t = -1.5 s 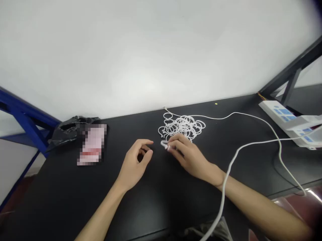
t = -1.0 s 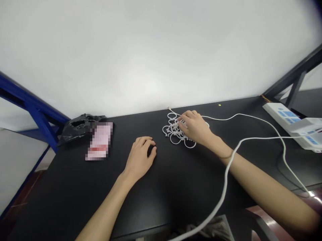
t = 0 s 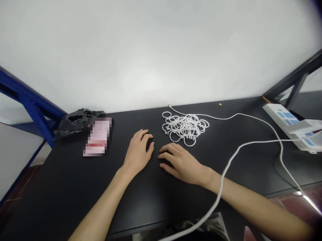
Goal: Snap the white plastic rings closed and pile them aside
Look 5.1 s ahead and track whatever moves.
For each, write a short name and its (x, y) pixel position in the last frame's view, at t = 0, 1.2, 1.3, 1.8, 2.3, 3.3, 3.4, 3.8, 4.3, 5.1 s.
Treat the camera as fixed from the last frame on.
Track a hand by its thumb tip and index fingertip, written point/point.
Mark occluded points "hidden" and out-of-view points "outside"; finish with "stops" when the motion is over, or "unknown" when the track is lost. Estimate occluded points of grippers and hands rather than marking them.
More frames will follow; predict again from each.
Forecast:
white plastic ring: hidden hidden hidden hidden (180, 157) (172, 150) (172, 152) (170, 154) (171, 149) (170, 150)
left hand: (152, 142)/(154, 137) (157, 139)/(158, 137) (157, 139)/(158, 137) (158, 140)/(158, 137) (171, 158)/(177, 145) (167, 147)/(168, 153) (165, 146)/(167, 156) (162, 140)/(167, 160) (170, 151)/(170, 137) (171, 151)/(168, 139)
right hand: (162, 165)/(159, 159) (183, 137)/(186, 132) (182, 137)/(186, 133) (185, 136)/(187, 136) (174, 156)/(173, 155) (180, 146)/(174, 137) (179, 147)/(172, 138) (176, 151)/(171, 147) (177, 146)/(172, 143) (176, 146)/(173, 146)

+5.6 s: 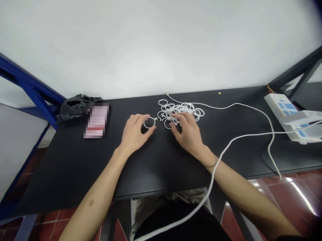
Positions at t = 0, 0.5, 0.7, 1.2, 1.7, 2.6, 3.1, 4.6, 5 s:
white plastic ring: (149, 123) (130, 114) (124, 110) stops
white plastic ring: hidden hidden hidden (157, 131) (157, 133) (131, 123) (129, 121) (125, 118) (125, 118)
white plastic ring: hidden hidden hidden hidden hidden (169, 123) (166, 126) (157, 132) (159, 130)
left hand: (153, 126)/(150, 117) (140, 119)/(135, 110) (157, 128)/(155, 113) (162, 136)/(161, 125) (163, 137)/(161, 128) (136, 123)/(129, 113) (134, 120)/(130, 115) (154, 127)/(157, 125) (160, 134)/(161, 124)
right hand: (173, 124)/(171, 116) (184, 115)/(185, 112) (179, 119)/(176, 114) (168, 131)/(161, 127) (165, 133)/(162, 131) (167, 127)/(168, 123) (168, 130)/(166, 131) (165, 132)/(161, 128) (167, 129)/(163, 126)

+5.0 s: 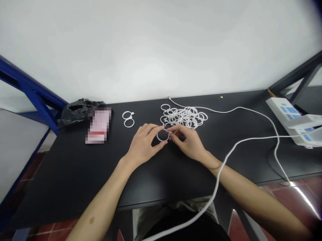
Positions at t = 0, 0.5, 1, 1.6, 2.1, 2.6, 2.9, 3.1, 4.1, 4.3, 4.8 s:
white plastic ring: (163, 135) (163, 137) (149, 127) (138, 126) (130, 124) stops
white plastic ring: hidden hidden hidden hidden hidden (177, 129) (177, 127) (171, 130) (169, 133) (167, 135) (165, 135)
left hand: (165, 139)/(165, 128) (165, 141)/(164, 130) (152, 130)/(150, 121) (142, 124)/(139, 115) (163, 137)/(164, 132) (163, 138)/(164, 134) (163, 138)/(164, 134) (163, 135)/(163, 131) (162, 135)/(164, 134) (162, 135)/(163, 134) (166, 138)/(167, 130)
right hand: (171, 134)/(168, 131) (171, 134)/(168, 134) (170, 133)/(167, 127) (174, 124)/(172, 123) (173, 129)/(171, 128) (179, 128)/(179, 125) (177, 127)/(176, 125) (176, 128)/(173, 129) (170, 137)/(164, 128) (166, 141)/(162, 129) (164, 143)/(166, 125)

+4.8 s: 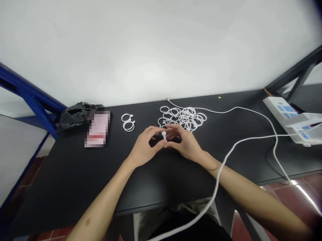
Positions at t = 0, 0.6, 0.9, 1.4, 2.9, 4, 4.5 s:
white plastic ring: (164, 137) (160, 138) (160, 138) (159, 138) (133, 121) stops
white plastic ring: hidden hidden hidden hidden (159, 131) (156, 134) (132, 124)
left hand: (165, 140)/(166, 132) (163, 140)/(165, 131) (164, 140)/(163, 131) (165, 141)/(162, 131) (155, 129)/(156, 128) (161, 137)/(159, 128) (140, 126)/(132, 116)
right hand: (164, 145)/(165, 127) (169, 140)/(163, 136) (169, 137)/(165, 135) (168, 137)/(166, 136) (160, 138)/(158, 122) (163, 134)/(160, 133) (163, 129)/(161, 127)

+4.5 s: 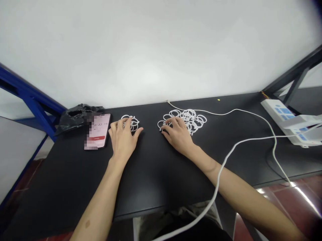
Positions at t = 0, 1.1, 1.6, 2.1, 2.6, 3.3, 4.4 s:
white plastic ring: hidden (157, 136) (138, 127) hidden hidden hidden (139, 129)
white plastic ring: hidden hidden (161, 127) (163, 129) (158, 130) (156, 136) hidden
white plastic ring: hidden (165, 121) (165, 121) (165, 122) (162, 129) (163, 129) (160, 129)
left hand: (140, 128)/(133, 118) (160, 140)/(159, 129) (143, 128)/(139, 120) (150, 131)/(151, 124) (155, 135)/(158, 135) (161, 139)/(157, 132) (139, 126)/(139, 118)
right hand: (164, 131)/(161, 129) (164, 136)/(160, 135) (165, 126)/(162, 120) (167, 126)/(166, 126) (168, 131)/(161, 132) (163, 136)/(159, 135) (162, 134)/(159, 134)

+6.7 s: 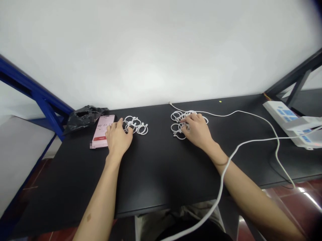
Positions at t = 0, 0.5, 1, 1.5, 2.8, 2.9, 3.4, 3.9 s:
white plastic ring: (180, 135) (179, 134) (171, 140) (162, 132) (132, 127) hidden hidden hidden
white plastic ring: hidden hidden hidden hidden (180, 135) (180, 135) (178, 136) (165, 138)
left hand: (129, 126)/(124, 119) (144, 127)/(144, 119) (163, 140)/(168, 142) (162, 137)/(162, 137) (140, 134)/(137, 123) (142, 134)/(140, 122) (160, 140)/(160, 130) (168, 145)/(165, 130)
right hand: (185, 124)/(181, 122) (178, 124)/(175, 124) (168, 134)/(166, 133) (169, 133)/(165, 130) (181, 125)/(177, 125) (180, 127)/(177, 128) (175, 136)/(173, 132) (169, 135)/(169, 134)

